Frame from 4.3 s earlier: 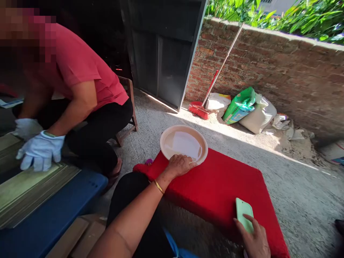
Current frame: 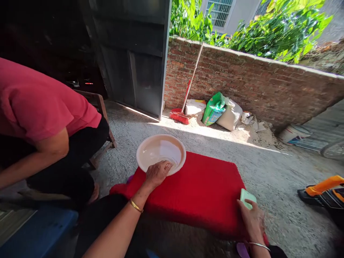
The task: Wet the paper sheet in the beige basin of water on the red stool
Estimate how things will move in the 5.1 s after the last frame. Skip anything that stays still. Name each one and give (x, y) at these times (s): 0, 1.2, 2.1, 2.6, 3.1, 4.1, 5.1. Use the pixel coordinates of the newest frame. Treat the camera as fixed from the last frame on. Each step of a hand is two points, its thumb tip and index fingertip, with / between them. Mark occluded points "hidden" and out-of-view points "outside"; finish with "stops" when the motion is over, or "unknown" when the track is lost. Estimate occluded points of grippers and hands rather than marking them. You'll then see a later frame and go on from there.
light green scrub brush: hidden (211, 175) (237, 168) (191, 156) (227, 159) (240, 174) (216, 184)

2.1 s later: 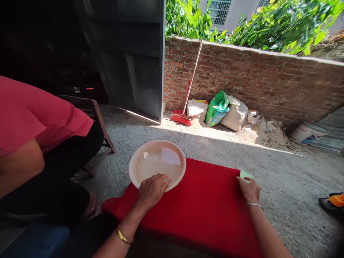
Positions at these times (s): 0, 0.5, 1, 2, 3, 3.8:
light green scrub brush: (246, 177) (193, 164) (234, 167) (251, 185) (223, 199) (225, 239)
right hand: (238, 175)/(243, 177) (192, 170)/(193, 167) (228, 169)/(231, 169) (243, 186)/(245, 186) (214, 205)/(217, 202) (230, 257)/(226, 243)

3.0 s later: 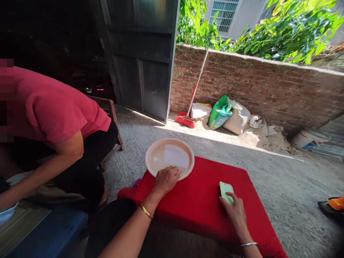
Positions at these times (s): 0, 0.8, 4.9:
light green scrub brush: (227, 192) (229, 224) (211, 192)
right hand: (219, 196)/(221, 195) (233, 238)/(230, 228) (206, 197)/(210, 192)

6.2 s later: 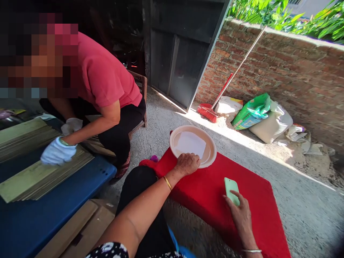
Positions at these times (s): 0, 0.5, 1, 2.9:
light green scrub brush: (232, 191) (193, 203) (271, 252) (255, 201)
right hand: (226, 194)/(229, 192) (194, 215)/(191, 205) (259, 253)/(264, 254) (245, 197)/(248, 200)

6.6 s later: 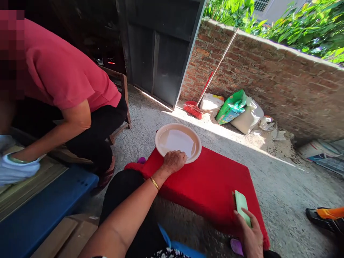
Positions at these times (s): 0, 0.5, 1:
light green scrub brush: hidden (196, 211) (238, 192)

